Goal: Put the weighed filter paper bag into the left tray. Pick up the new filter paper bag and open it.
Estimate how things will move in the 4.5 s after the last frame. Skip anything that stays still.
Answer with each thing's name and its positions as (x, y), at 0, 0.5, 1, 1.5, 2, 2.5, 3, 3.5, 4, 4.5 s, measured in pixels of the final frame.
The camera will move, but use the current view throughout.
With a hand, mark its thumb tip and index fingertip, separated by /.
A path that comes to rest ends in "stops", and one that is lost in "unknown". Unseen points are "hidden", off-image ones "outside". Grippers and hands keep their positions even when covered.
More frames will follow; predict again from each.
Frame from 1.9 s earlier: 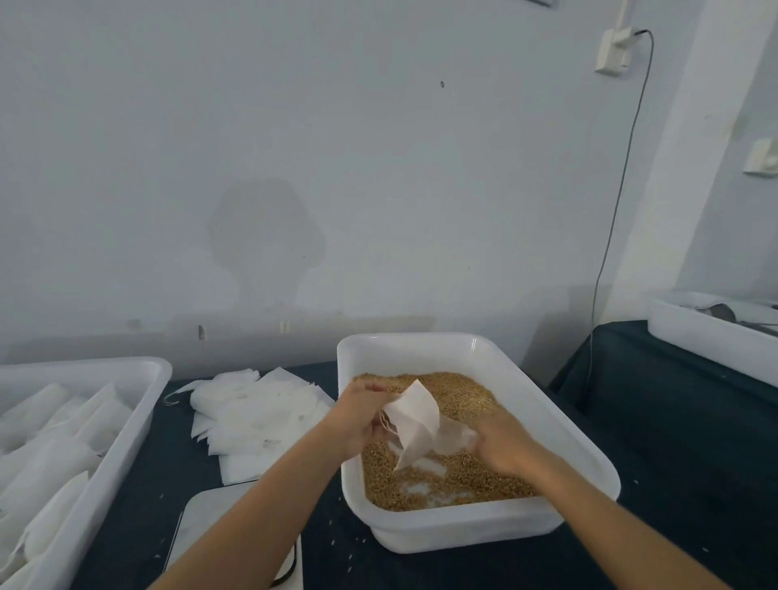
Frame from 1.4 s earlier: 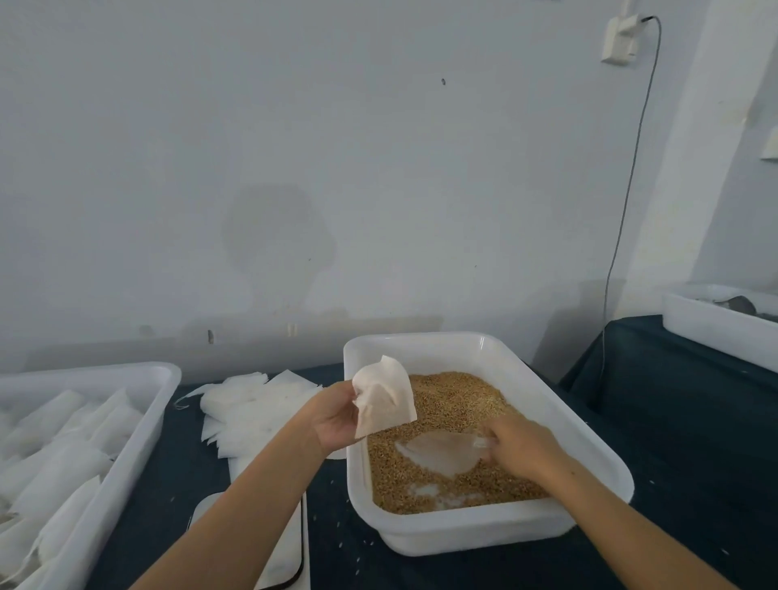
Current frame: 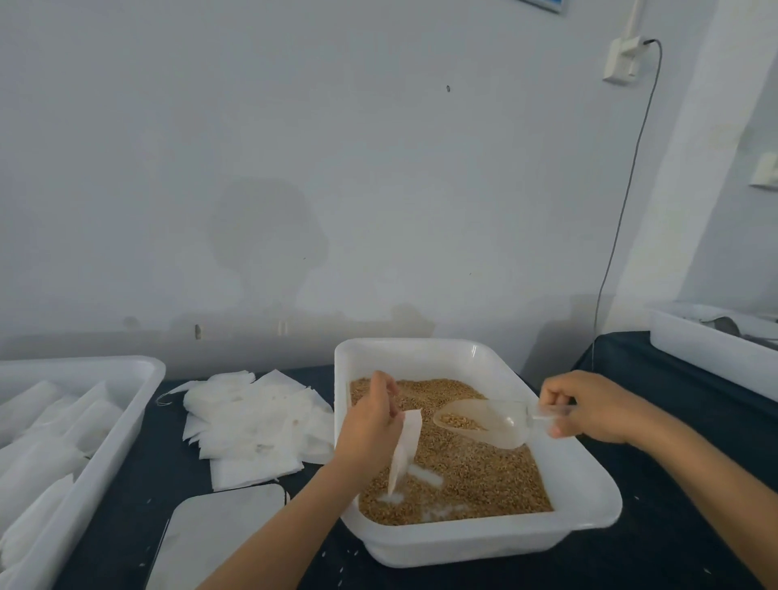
white filter paper bag: (405, 448) (407, 475) (404, 467) (402, 461) (402, 453) (412, 441) (327, 406) (235, 503) (232, 510) (232, 510)
clear plastic scoop: (498, 423) (478, 431) (471, 429) (445, 462) (428, 472) stops
left hand: (394, 409)/(397, 393) (404, 430)/(411, 406) (398, 426)/(400, 403) (390, 426)/(395, 411) (402, 416)/(393, 407) (395, 394)/(383, 386) (320, 397)/(327, 405) (224, 484)/(216, 504) (172, 487)/(158, 472) (168, 495)/(159, 478)
right hand: (546, 435)/(544, 421) (513, 424)/(504, 403) (520, 439)/(514, 427) (473, 466)/(468, 443) (416, 451)/(421, 457) (408, 427)/(407, 433) (323, 390)/(329, 391) (236, 482)/(259, 493) (283, 476)/(283, 451) (289, 483)/(287, 457)

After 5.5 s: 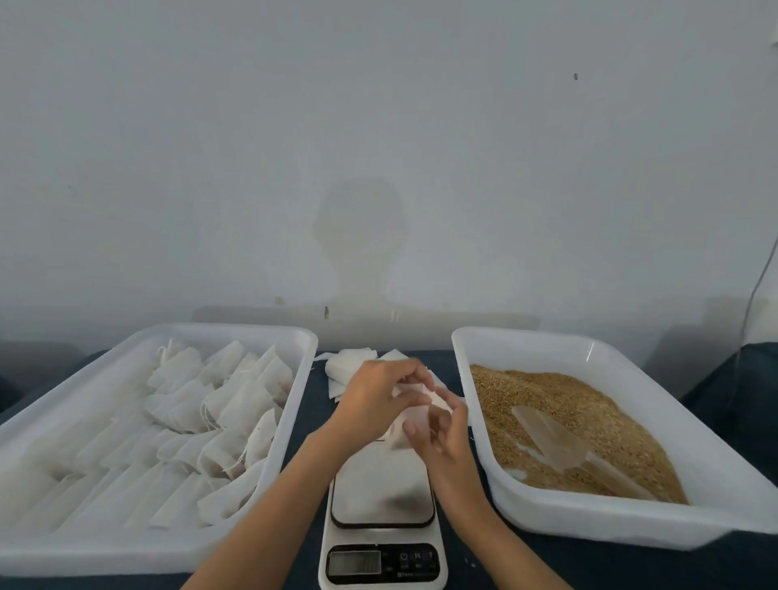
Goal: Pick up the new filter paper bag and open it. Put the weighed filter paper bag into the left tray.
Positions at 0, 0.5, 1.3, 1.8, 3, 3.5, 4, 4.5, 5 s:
white filter paper bag: (413, 414) (551, 389) (575, 425) (559, 446) (390, 452) (389, 455) (389, 455) (384, 444) (269, 369)
left hand: (428, 394)/(432, 393) (528, 356)/(512, 329) (542, 397)/(534, 379) (573, 409)/(589, 400) (359, 419)/(354, 419) (326, 420)/(332, 402) (353, 425)/(343, 411) (399, 414)/(377, 395) (265, 344)/(257, 350)
right hand: (405, 421)/(429, 386) (549, 400)/(549, 382) (575, 430)/(584, 416) (548, 425)/(556, 428) (398, 429)/(401, 413) (433, 415)/(428, 391) (428, 423)/(424, 403) (392, 403)/(397, 385) (307, 338)/(292, 329)

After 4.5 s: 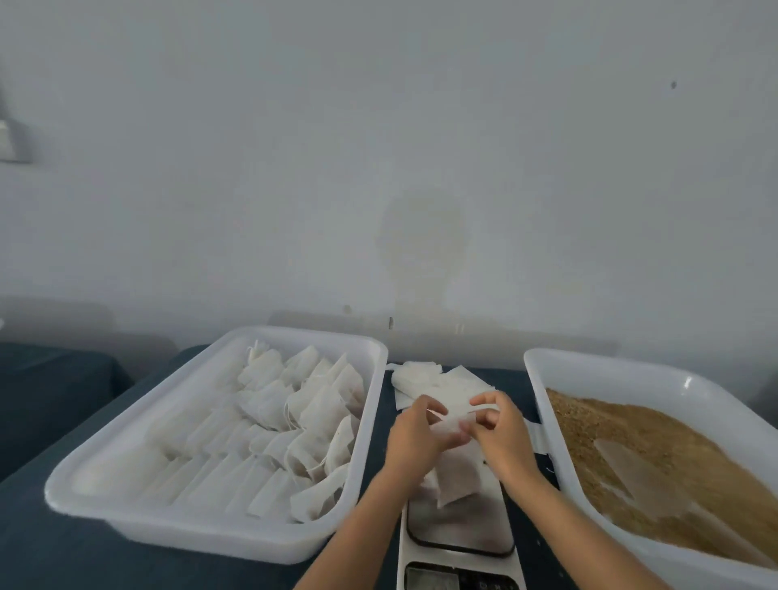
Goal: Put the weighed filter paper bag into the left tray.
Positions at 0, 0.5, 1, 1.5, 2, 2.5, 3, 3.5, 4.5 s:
white filter paper bag: (456, 462) (346, 376) (326, 417) (330, 415) hidden hidden hidden hidden hidden
white filter paper bag: hidden hidden hidden hidden (505, 434) (497, 439) (542, 363) (654, 438) (647, 473)
left hand: (470, 432)/(446, 411) (340, 351)/(333, 356) (327, 400)/(320, 398) (331, 398)/(328, 402) (346, 365)/(348, 362) (354, 371)/(354, 368) (474, 366)/(470, 355) (641, 433)/(647, 442) (646, 440)/(657, 464)
right hand: (462, 420)/(469, 403) (381, 349)/(367, 338) (340, 400)/(347, 403) (343, 405)/(344, 409) (497, 408)/(509, 392) (505, 390)/(501, 385) (554, 356)/(551, 355) (670, 444)/(672, 441) (643, 443)/(639, 462)

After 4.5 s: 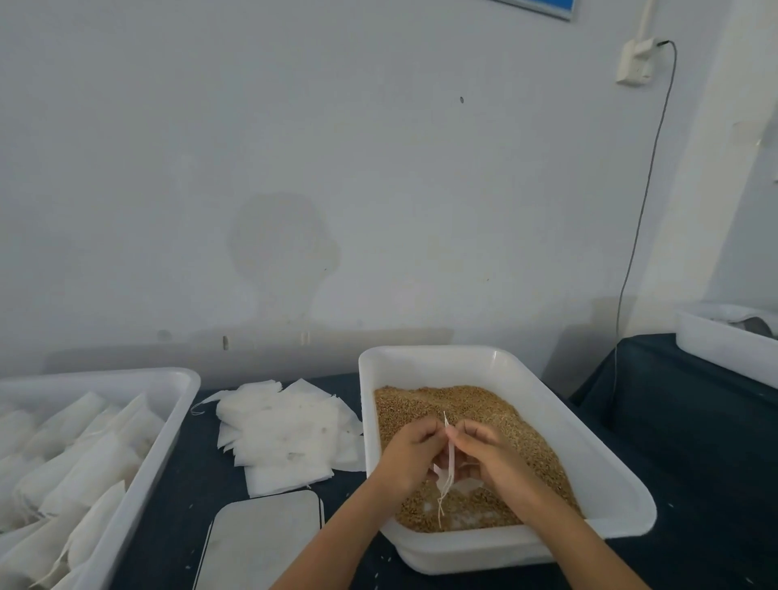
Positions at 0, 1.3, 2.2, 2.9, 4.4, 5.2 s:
clear plastic scoop: (464, 483) (478, 470) (454, 437) (512, 428) (509, 443) (493, 414)
white filter paper bag: (446, 462) (448, 445) (452, 489) (432, 474) (435, 485) (439, 485)
left hand: (446, 430)/(453, 451) (435, 428)/(436, 429) (446, 451)/(453, 438) (438, 444)/(449, 449) (445, 452)/(456, 434) (438, 444)/(443, 450)
right hand: (440, 434)/(440, 452) (484, 474)/(502, 471) (458, 437)/(466, 439) (558, 440)/(569, 441) (552, 434)/(555, 423) (531, 383)/(525, 380)

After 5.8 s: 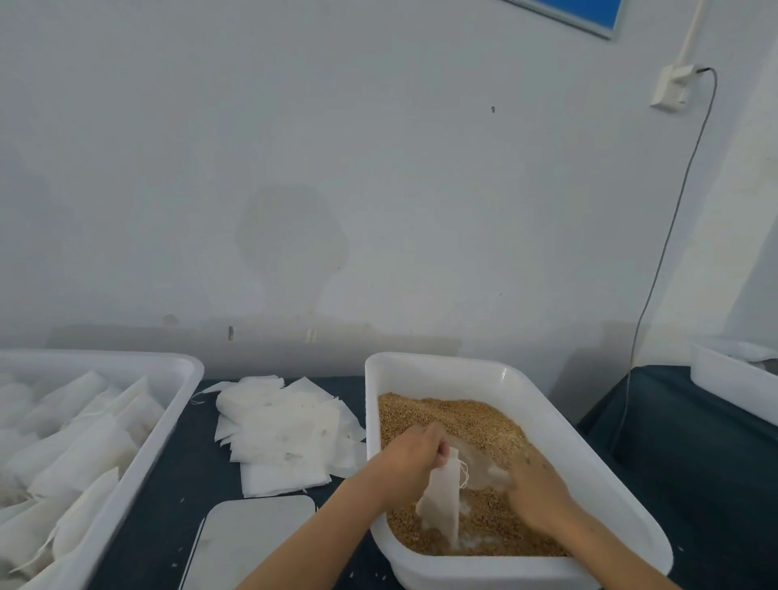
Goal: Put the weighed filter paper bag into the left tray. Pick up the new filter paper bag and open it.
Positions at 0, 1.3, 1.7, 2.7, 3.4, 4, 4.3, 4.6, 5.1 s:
white filter paper bag: (441, 496) (308, 461) (259, 519) (255, 517) (263, 516) (336, 428) (441, 433) (480, 462) (485, 457)
left hand: (433, 452)/(444, 457) (282, 440)/(277, 463) (239, 496)/(225, 506) (213, 496)/(205, 473) (256, 468)/(267, 461) (327, 402)/(320, 403) (414, 389)/(411, 399) (443, 433)/(439, 448) (449, 440)/(442, 455)
right hand: (500, 481)/(504, 458) (308, 456)/(306, 468) (263, 498)/(282, 518) (317, 457)/(307, 444) (283, 492)/(296, 469) (328, 424)/(361, 391) (423, 439)/(441, 418) (479, 463)/(490, 444) (492, 454)/(500, 443)

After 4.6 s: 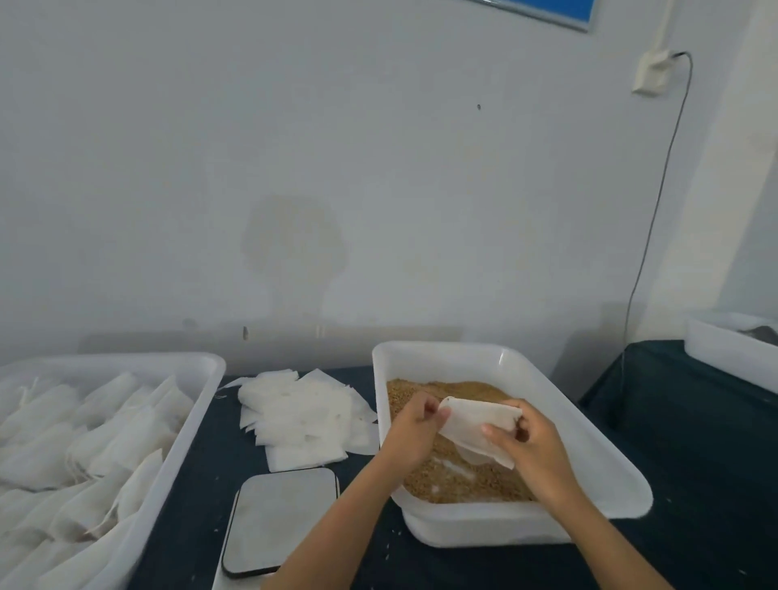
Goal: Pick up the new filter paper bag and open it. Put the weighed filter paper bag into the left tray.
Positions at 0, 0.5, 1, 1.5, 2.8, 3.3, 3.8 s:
white filter paper bag: (479, 428) (484, 424) (484, 425) (464, 439) (292, 485) stops
left hand: (446, 406)/(443, 418) (452, 412)/(445, 424) (453, 409)/(448, 419) (473, 401)/(469, 403) (269, 452)/(262, 450) (245, 448)/(239, 439) (250, 457)/(245, 444)
right hand: (479, 429)/(487, 412) (490, 421)/(496, 411) (489, 424)/(496, 411) (459, 429)/(466, 412) (298, 452)/(298, 444) (339, 426)/(329, 407) (340, 442)/(326, 423)

